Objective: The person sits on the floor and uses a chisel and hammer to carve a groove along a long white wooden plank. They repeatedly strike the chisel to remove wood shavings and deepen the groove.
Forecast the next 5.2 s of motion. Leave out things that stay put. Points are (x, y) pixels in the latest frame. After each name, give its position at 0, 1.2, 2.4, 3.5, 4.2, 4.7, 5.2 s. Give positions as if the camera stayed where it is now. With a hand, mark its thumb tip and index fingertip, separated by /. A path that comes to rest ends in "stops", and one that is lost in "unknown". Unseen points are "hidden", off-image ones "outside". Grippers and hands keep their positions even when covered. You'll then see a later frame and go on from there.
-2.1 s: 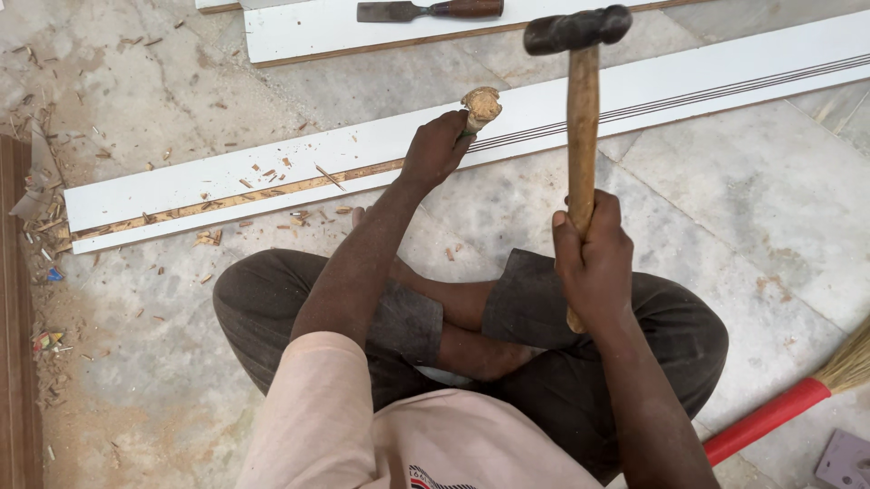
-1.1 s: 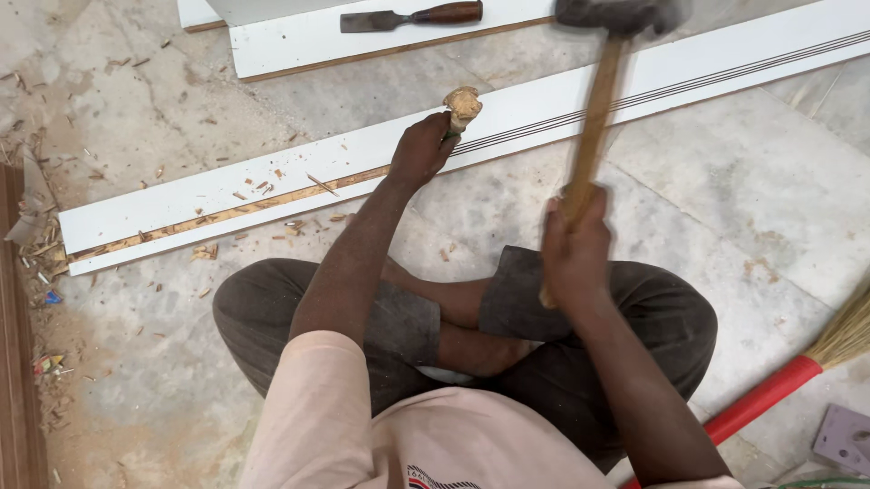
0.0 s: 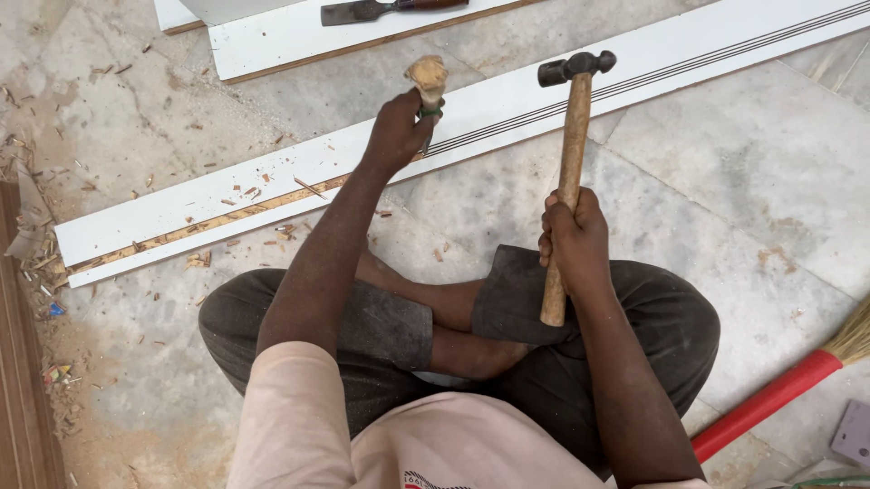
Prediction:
ball-peen hammer with wooden handle: (572, 163) (531, 165) (542, 194) (503, 210) (499, 174) (532, 211) (545, 215)
chisel with pale mushroomed handle and green collar: (428, 103) (441, 113) (416, 107) (301, 111) (432, 94) (467, 180) (454, 165)
left hand: (437, 115)/(435, 100) (446, 128)/(438, 124) (433, 121)/(430, 110) (330, 123)/(311, 127) (449, 107)/(426, 65) (472, 184)/(461, 174) (465, 178)/(458, 153)
right hand: (551, 200)/(551, 204) (532, 198)/(535, 199) (544, 214)/(546, 219) (523, 239)/(528, 243) (527, 219)/(530, 226) (548, 215)/(544, 219) (559, 213)/(557, 218)

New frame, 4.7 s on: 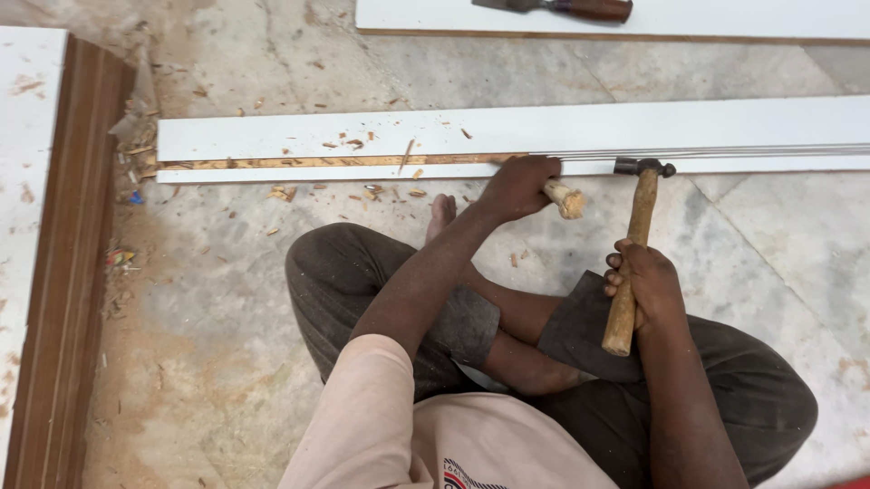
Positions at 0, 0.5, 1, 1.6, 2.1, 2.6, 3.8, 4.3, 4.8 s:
ball-peen hammer with wooden handle: (638, 234) (645, 241) (631, 239) (652, 223) (674, 224) (687, 237) (660, 213) (660, 213) (619, 198)
chisel with pale mushroomed handle and green collar: (551, 189) (541, 171) (561, 188) (520, 153) (520, 177) (506, 163) (475, 162) (475, 169) (520, 185)
left hand: (554, 194)/(547, 182) (549, 186)/(548, 161) (570, 200)/(561, 186) (532, 161)/(549, 139) (529, 185)/(563, 158) (514, 191)/(526, 128) (490, 166)/(517, 144) (488, 175)/(511, 147) (534, 207)/(540, 180)
right hand: (626, 243)/(619, 247) (636, 245)/(631, 249) (622, 240)/(615, 242) (615, 230)/(608, 238) (632, 232)/(618, 240) (626, 231)/(613, 236) (581, 205)/(598, 193) (558, 228)/(583, 219) (560, 224)/(577, 222)

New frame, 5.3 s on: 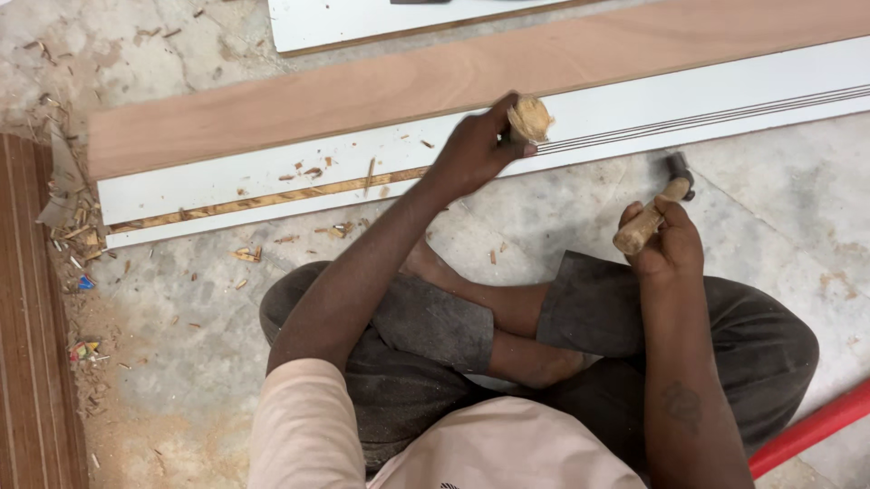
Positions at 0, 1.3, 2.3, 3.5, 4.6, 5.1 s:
ball-peen hammer with wooden handle: (658, 208) (656, 206) (652, 205) (645, 180) (691, 171) (707, 187)
chisel with pale mushroomed handle and green collar: (519, 130) (536, 96) (539, 102) (543, 104) (551, 106) (572, 102)
left hand: (535, 150)/(518, 93) (553, 114)/(552, 95) (544, 119)/(548, 107) (552, 122)/(548, 109) (550, 121)/(543, 106) (554, 122)/(558, 105)
right hand: (659, 205)/(651, 202) (604, 214)/(603, 219) (605, 213)/(603, 217) (612, 265)/(627, 243) (627, 252)/(628, 245) (642, 250)/(644, 243)

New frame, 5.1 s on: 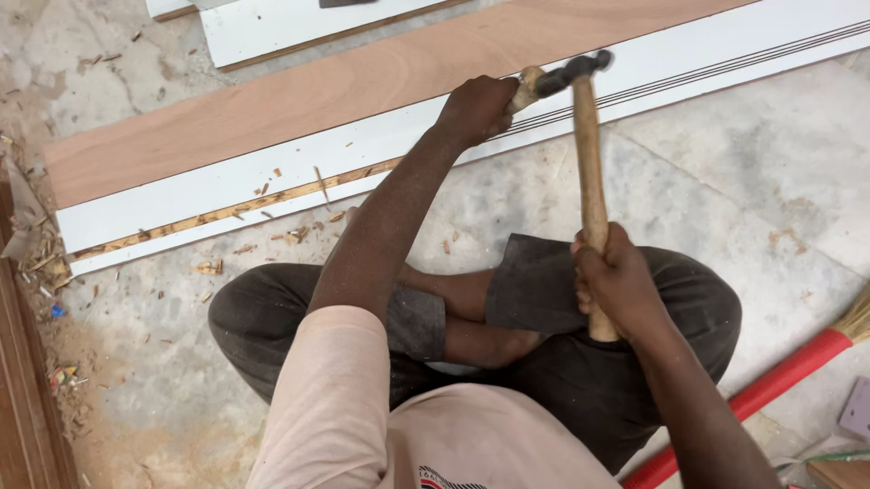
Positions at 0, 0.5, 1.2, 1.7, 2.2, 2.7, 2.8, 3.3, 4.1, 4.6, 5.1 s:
ball-peen hammer with wooden handle: (590, 177) (627, 152) (668, 162) (651, 155) (645, 161) (630, 147) (625, 137) (577, 140) (625, 151) (605, 156) (596, 159)
chisel with pale mushroomed handle and green collar: (519, 96) (515, 98) (498, 89) (474, 100) (469, 103) (470, 104) (472, 106) (477, 106) (483, 94) (485, 100) (491, 100)
left hand: (504, 117)/(506, 100) (501, 120)/(503, 103) (498, 104)/(493, 88) (484, 112)/(472, 101) (482, 114)/(468, 107) (482, 117)/(467, 113) (484, 118)/(470, 111) (486, 118)/(472, 112) (493, 109)/(481, 103) (495, 112)/(484, 103) (497, 114)/(488, 105)
right hand: (587, 238)/(590, 231) (605, 226)/(607, 221) (620, 223)/(623, 220) (609, 227)/(613, 219) (607, 228)/(611, 222) (597, 241)/(605, 229) (594, 244)/(609, 231) (555, 239)/(575, 223) (590, 233)/(596, 228) (580, 239)/(586, 232) (574, 240)/(581, 234)

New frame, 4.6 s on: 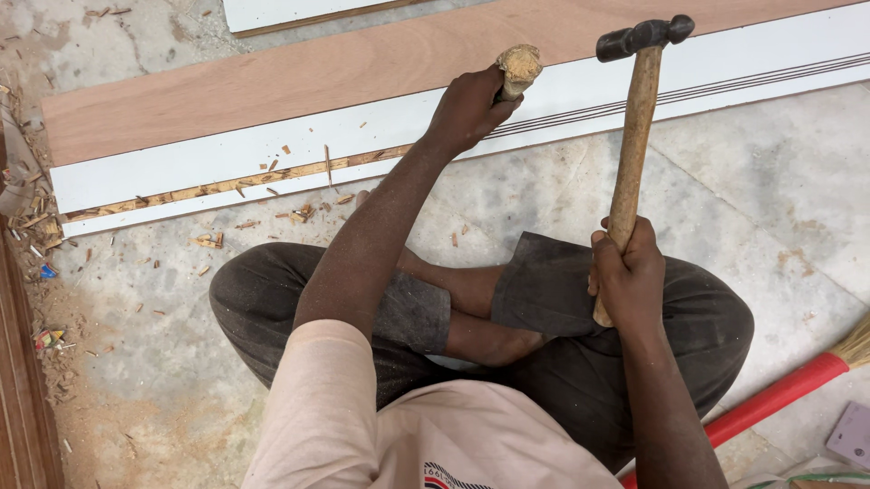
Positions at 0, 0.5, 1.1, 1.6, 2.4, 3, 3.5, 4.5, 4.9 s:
ball-peen hammer with wooden handle: (632, 152) (622, 155) (618, 163) (618, 160) (608, 146) (720, 132) (666, 142) (592, 169) (614, 171)
chisel with pale mushroomed handle and green collar: (510, 86) (515, 86) (518, 83) (511, 81) (521, 80) (510, 70) (512, 85) (522, 95) (541, 86)
left hand: (519, 99)/(508, 89) (521, 101)/(512, 91) (521, 101)/(513, 85) (519, 97)/(509, 82) (524, 97)/(518, 77) (518, 86)/(506, 72) (519, 100)/(509, 89) (521, 109)/(516, 92) (530, 106)/(531, 83)
right hand: (598, 235)/(605, 228) (592, 235)/(599, 230) (592, 240)/(599, 232) (592, 243)/(599, 233) (599, 236)/(614, 233) (649, 229)/(657, 224) (617, 238)/(625, 231) (578, 246)/(589, 245) (586, 237)/(590, 240)

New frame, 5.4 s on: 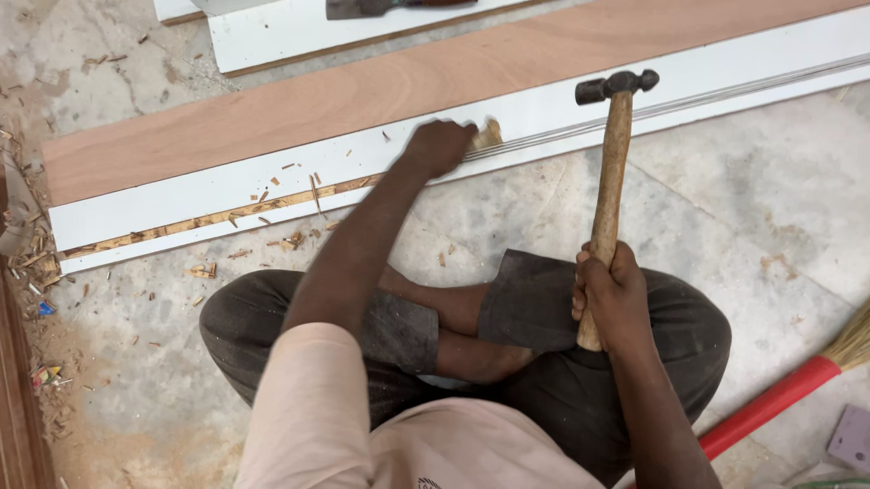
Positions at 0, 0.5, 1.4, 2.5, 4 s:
ball-peen hammer with wooden handle: (609, 190) (606, 183) (601, 185) (642, 149) (638, 161)
chisel with pale mushroomed handle and green collar: (476, 139) (493, 109) (482, 111) (500, 121) (531, 108)
left hand: (463, 145)/(469, 134) (493, 127)/(484, 108) (492, 125)/(477, 118) (502, 137)/(496, 114) (514, 126)/(522, 98)
right hand: (582, 253)/(582, 252) (577, 249)/(580, 250) (576, 250)/(577, 249) (590, 249)/(605, 243) (600, 233)/(603, 232)

